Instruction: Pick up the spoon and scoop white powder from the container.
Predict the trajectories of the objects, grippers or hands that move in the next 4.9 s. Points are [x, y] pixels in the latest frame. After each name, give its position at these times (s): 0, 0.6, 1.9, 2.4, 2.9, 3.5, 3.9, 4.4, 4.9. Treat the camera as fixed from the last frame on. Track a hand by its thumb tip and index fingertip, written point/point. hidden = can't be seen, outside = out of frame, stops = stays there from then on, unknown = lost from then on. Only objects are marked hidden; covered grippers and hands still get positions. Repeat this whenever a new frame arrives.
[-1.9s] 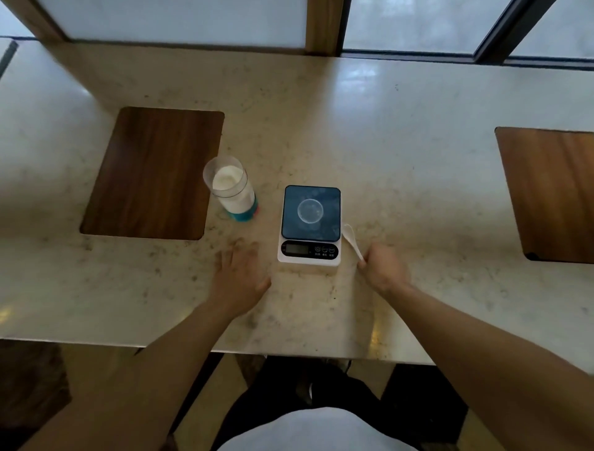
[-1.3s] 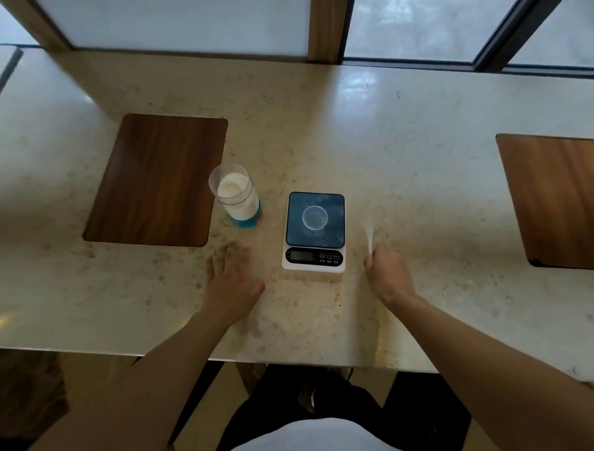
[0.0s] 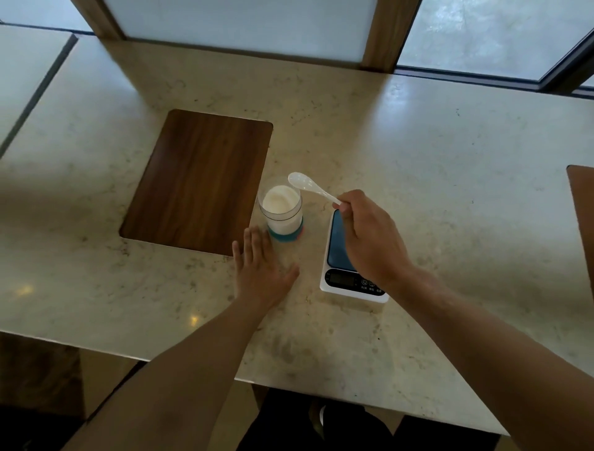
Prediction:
white plastic spoon: [316, 189] [302, 190] [289, 185] [290, 191] [291, 197] [291, 198] [287, 200] [290, 199] [294, 195]
right hand: [345, 202]/[340, 209] [332, 197]/[331, 208] [313, 183]/[310, 186] [305, 188]/[308, 190] [299, 184]/[307, 191] [307, 184]/[311, 201] [312, 185]/[312, 203] [319, 185]/[316, 205] [328, 190]/[322, 206]

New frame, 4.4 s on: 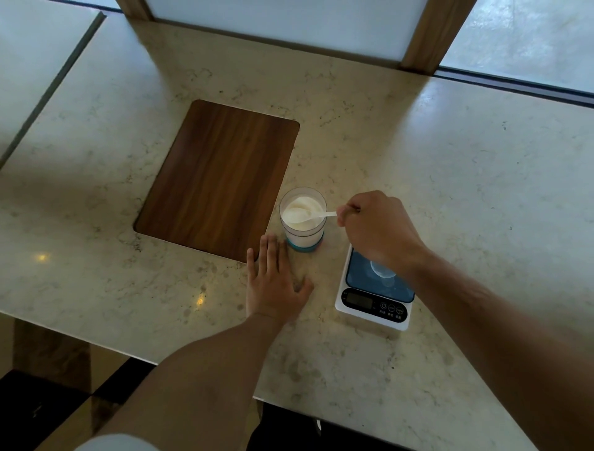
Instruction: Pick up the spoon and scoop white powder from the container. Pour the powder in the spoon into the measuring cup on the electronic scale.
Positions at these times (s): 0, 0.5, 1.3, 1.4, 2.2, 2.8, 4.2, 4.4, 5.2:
white plastic spoon: [314, 215] [319, 211] [337, 209] [346, 210] [387, 239] [404, 262] [405, 269] stops
right hand: [348, 204]/[342, 224] [357, 210]/[348, 226] [376, 209]/[364, 226] [384, 210]/[370, 229] [424, 242]/[412, 263] [437, 266]/[423, 281] [439, 273]/[426, 282] [438, 270]/[425, 281] [435, 267]/[426, 273]

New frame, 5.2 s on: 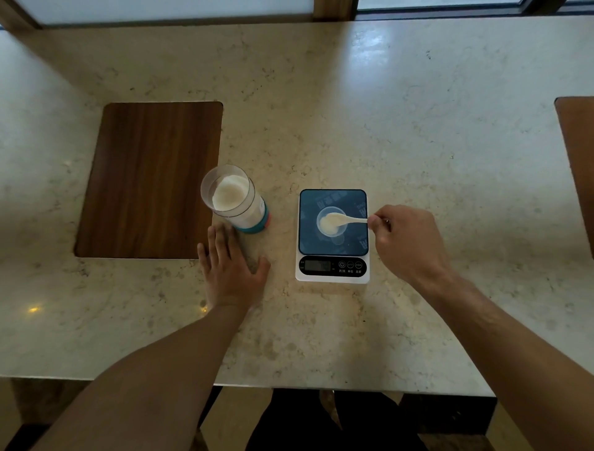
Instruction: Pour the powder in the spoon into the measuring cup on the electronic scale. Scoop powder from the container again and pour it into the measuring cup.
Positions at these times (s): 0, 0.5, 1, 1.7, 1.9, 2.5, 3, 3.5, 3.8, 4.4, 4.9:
white plastic spoon: [349, 219] [352, 215] [350, 207] [241, 183] [236, 185] [227, 179] [230, 181] [233, 186] stops
right hand: [374, 213]/[370, 221] [379, 217]/[379, 221] [381, 208]/[377, 215] [274, 172]/[273, 188] [258, 169]/[260, 183] [238, 172]/[246, 172] [249, 188]/[254, 184] [245, 185]/[253, 180] [246, 182]/[256, 180] [242, 171]/[259, 186] [253, 168]/[266, 193]

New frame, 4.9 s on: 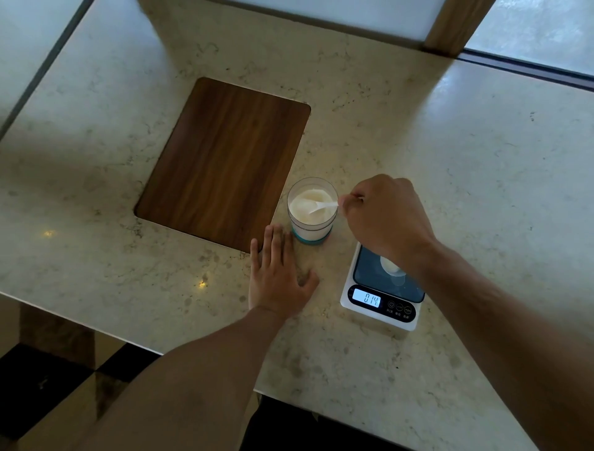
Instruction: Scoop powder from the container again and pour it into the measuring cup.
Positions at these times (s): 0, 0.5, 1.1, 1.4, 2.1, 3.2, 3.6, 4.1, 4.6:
white plastic spoon: [321, 205] [327, 203] [339, 203] [354, 204] [403, 233] [419, 269] [416, 265] [422, 260] [432, 258]
right hand: [347, 191]/[353, 219] [363, 197]/[362, 219] [373, 200]/[367, 223] [391, 200]/[383, 225] [441, 234]/[431, 256] [451, 276]/[441, 288] [447, 270]/[438, 279] [453, 268]/[450, 270] [462, 274]/[462, 272]

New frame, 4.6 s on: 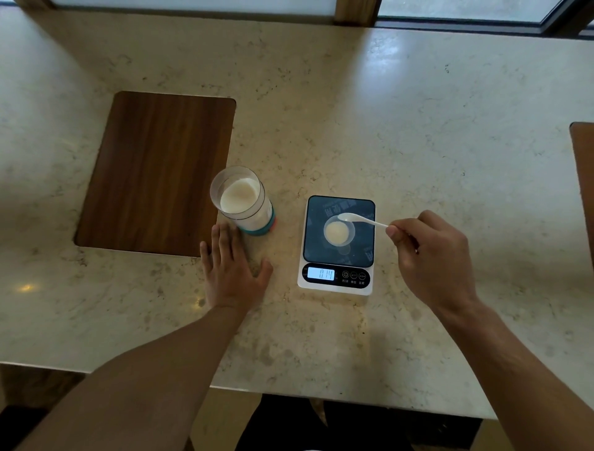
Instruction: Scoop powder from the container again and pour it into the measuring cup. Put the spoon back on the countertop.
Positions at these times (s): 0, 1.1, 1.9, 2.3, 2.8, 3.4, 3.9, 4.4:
white plastic spoon: [365, 220] [387, 214] [401, 257] [401, 259] [393, 260] [392, 262] [396, 263] [398, 266]
right hand: [393, 229]/[394, 227] [397, 239]/[384, 238] [399, 276]/[398, 275] [396, 278]/[394, 277] [391, 280]/[390, 279] [394, 280]/[390, 281] [393, 281]/[390, 288] [399, 281]/[398, 286]

